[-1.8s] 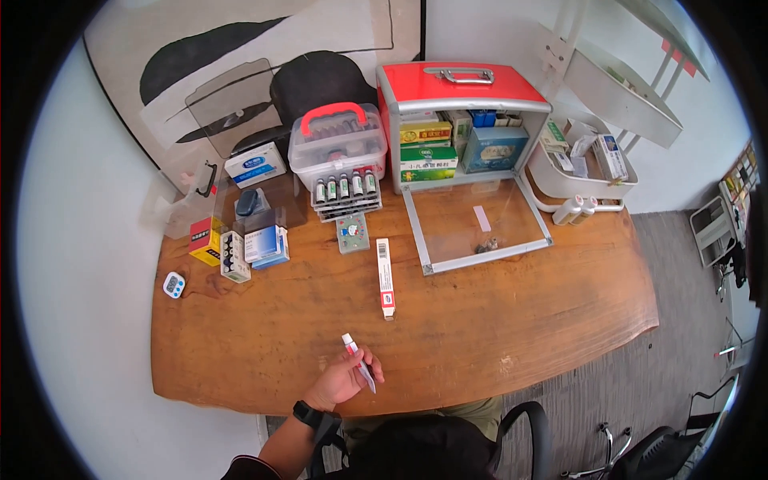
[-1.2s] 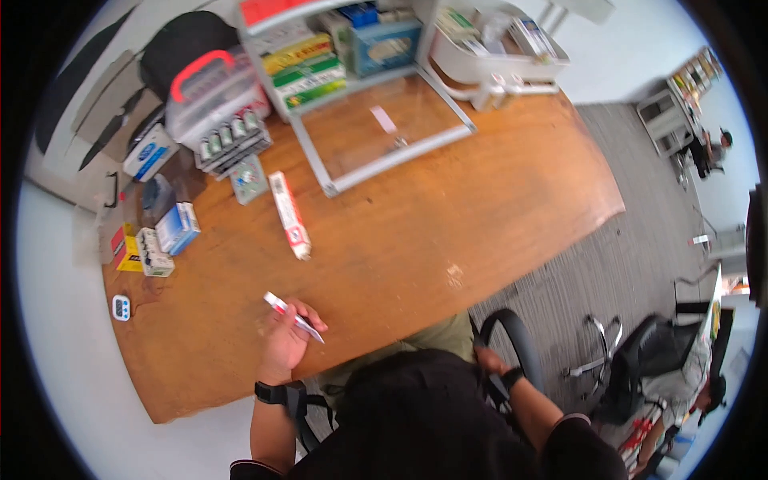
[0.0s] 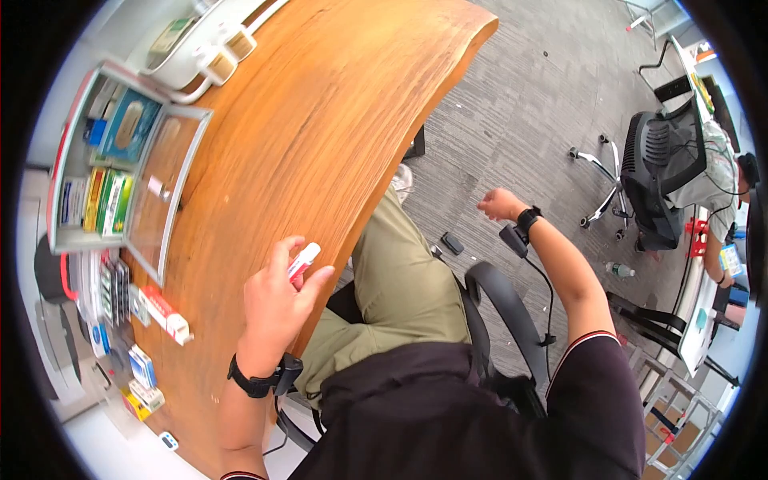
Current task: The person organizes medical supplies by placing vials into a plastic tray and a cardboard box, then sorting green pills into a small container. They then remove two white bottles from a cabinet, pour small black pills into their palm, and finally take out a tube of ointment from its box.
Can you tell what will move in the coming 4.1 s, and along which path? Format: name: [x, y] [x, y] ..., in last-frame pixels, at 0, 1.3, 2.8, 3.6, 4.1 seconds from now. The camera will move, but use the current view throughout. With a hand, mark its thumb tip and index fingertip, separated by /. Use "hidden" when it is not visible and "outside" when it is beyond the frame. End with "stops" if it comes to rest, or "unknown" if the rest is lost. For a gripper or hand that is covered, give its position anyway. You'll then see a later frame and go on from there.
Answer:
white and red ointment tube: [296, 269] hidden hidden [232, 377] [221, 395]
small white tube cap: [312, 250] hidden hidden [237, 368] [226, 387]
small black device: [452, 242] [450, 232] [442, 171] hidden hidden
left hand: [326, 270]/[298, 244] [357, 183]/[342, 189] [330, 206]/[328, 224] [235, 363]/[232, 370] [222, 384]/[225, 386]
right hand: [475, 205]/[482, 210] [452, 232]/[457, 229] [437, 172]/[450, 170] [467, 334]/[470, 324] unknown

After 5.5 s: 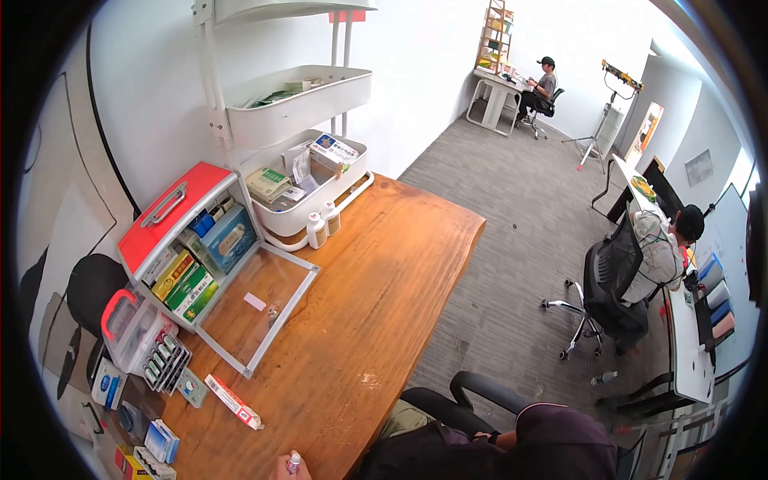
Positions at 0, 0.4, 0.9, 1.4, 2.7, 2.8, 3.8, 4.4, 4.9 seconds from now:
white and red ointment tube: [293, 468] [291, 467] [294, 466] [295, 468] [295, 466] [295, 466] [194, 415] [197, 391] [182, 382]
small white tube cap: [295, 457] [294, 457] [302, 455] [301, 456] [303, 456] [303, 454] [189, 390] [197, 361] [190, 353]
left hand: [298, 452]/[295, 459] [296, 452]/[294, 458] [297, 455]/[291, 461] [297, 456]/[292, 464] [300, 455]/[294, 460] [298, 454]/[291, 459] [199, 403]/[197, 408] [206, 385]/[199, 381] [179, 394]/[170, 385]

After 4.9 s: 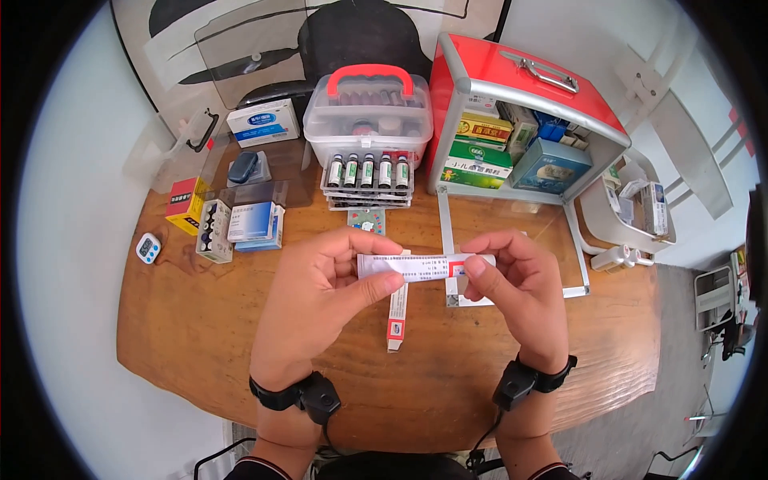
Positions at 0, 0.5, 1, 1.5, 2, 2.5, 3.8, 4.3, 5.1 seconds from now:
white and red ointment tube: [422, 268] [447, 271] [473, 269] [491, 264] [524, 293] [491, 256] [496, 252] [472, 243] [399, 230]
small white tube cap: [482, 256] [518, 254] [536, 239] [561, 241] [596, 281] [558, 206] [542, 185] [497, 163] [344, 141]
left hand: [401, 279]/[393, 247] [418, 291]/[405, 273] [426, 290]/[428, 282] [438, 284]/[434, 285] [467, 307]/[461, 316] [442, 299]/[450, 304] [454, 296]/[452, 317] [444, 287]/[444, 302] [404, 267]/[421, 276]
right hand: [465, 267]/[462, 251] [470, 283]/[467, 248] [464, 284]/[458, 255] [467, 278]/[453, 264] [479, 288]/[455, 317] [430, 319]/[454, 332] [474, 303]/[437, 317] [458, 303]/[447, 309] unknown

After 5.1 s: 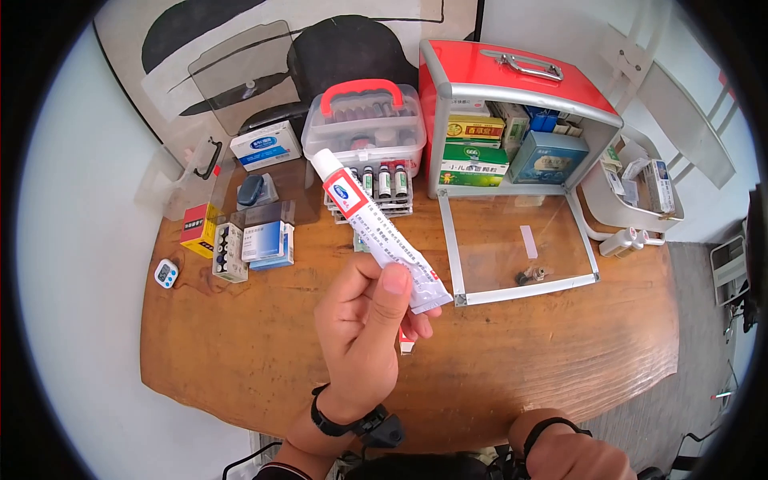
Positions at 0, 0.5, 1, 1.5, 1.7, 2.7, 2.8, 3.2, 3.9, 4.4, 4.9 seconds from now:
white and red ointment tube: [383, 236] [376, 247] [394, 276] [434, 285] [438, 290] [449, 290] [450, 289] [454, 287] [463, 298] [460, 298] [448, 296]
small white tube cap: [325, 163] [293, 202] [302, 257] [348, 265] [349, 268] [355, 275] [357, 273] [363, 268] hidden hidden hidden
left hand: [388, 269]/[409, 276] [401, 277]/[415, 271] [443, 305]/[447, 281] [386, 283]/[404, 250] [383, 288]/[405, 251] [340, 279]/[378, 247] [339, 278]/[382, 247] [347, 267]/[387, 245] [371, 264]/[407, 261] [365, 265]/[404, 264] [348, 259]/[390, 264]

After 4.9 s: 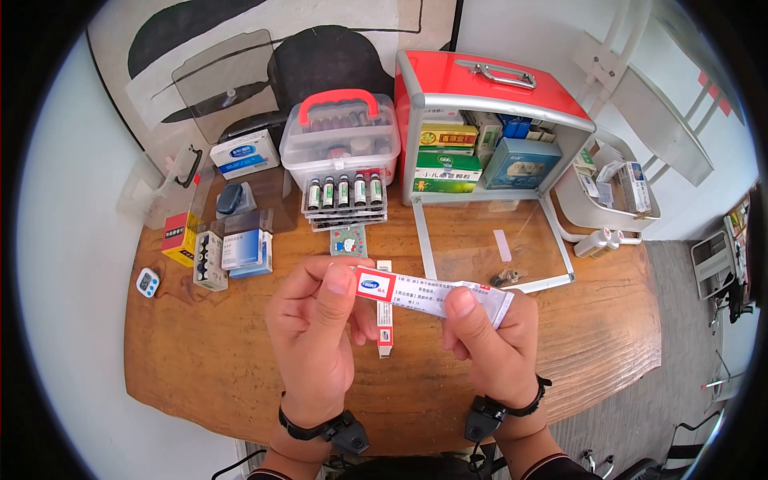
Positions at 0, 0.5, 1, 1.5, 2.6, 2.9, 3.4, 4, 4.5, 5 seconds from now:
white and red ointment tube: [420, 295] [422, 299] [397, 304] [395, 315] [388, 312] [389, 309] [389, 299] [422, 293] [432, 286] [438, 282]
small white tube cap: hidden hidden hidden hidden hidden hidden hidden [347, 296] [358, 290] [369, 286]
left hand: [326, 262]/[365, 267] [327, 267]/[357, 288] [298, 253]/[329, 289] [301, 255]/[324, 318] [298, 247]/[313, 315] [299, 246]/[315, 315] [300, 248]/[324, 304] [316, 253]/[346, 313] [324, 259]/[360, 308] [360, 263]/[381, 288]
right hand: [452, 294]/[431, 329] [464, 292]/[444, 316] [421, 324]/[434, 289] [437, 317]/[430, 329] [410, 324]/[409, 337] [402, 331]/[401, 336] [414, 308]/[404, 325] [450, 279]/[429, 292] [466, 268]/[444, 280] [478, 262]/[455, 270]

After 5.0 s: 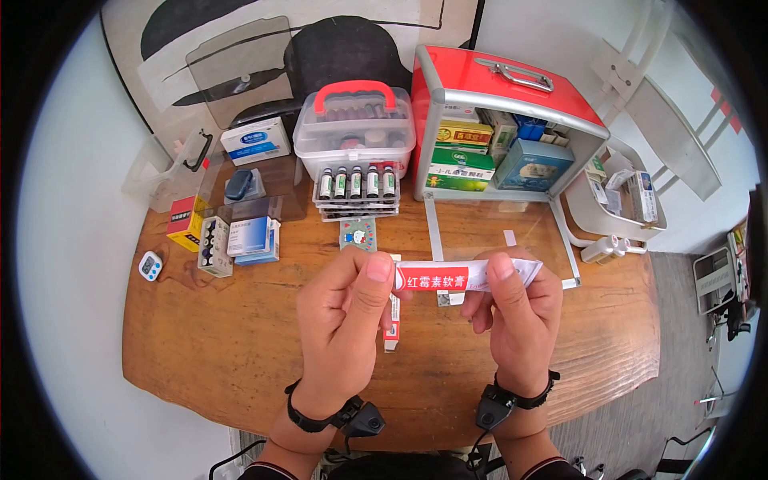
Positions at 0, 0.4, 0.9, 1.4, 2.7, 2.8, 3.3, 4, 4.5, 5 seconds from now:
white and red ointment tube: [457, 277] [477, 264] [498, 275] [494, 269] [498, 268] [498, 268] [499, 260] [491, 258] [501, 262] [493, 262]
small white tube cap: [387, 279] [395, 276] [429, 285] [433, 287] [437, 287] [434, 286] [425, 292] [438, 286] [437, 277] [429, 275]
left hand: [381, 254]/[398, 281] [429, 281]/[422, 248] [438, 297]/[438, 262] [446, 288]/[434, 288] [446, 306]/[431, 275] [442, 298]/[431, 275] [405, 280]/[428, 299] [442, 298]/[439, 272] [442, 295]/[436, 267] [449, 282]/[428, 235]
right hand: [498, 259]/[473, 266] [512, 251]/[492, 234] [490, 268]/[465, 253] [492, 258]/[459, 262] [506, 252]/[462, 260] [506, 254]/[462, 262] [522, 233]/[476, 255] [508, 234]/[463, 260] [507, 244]/[462, 254] [498, 244]/[455, 254]

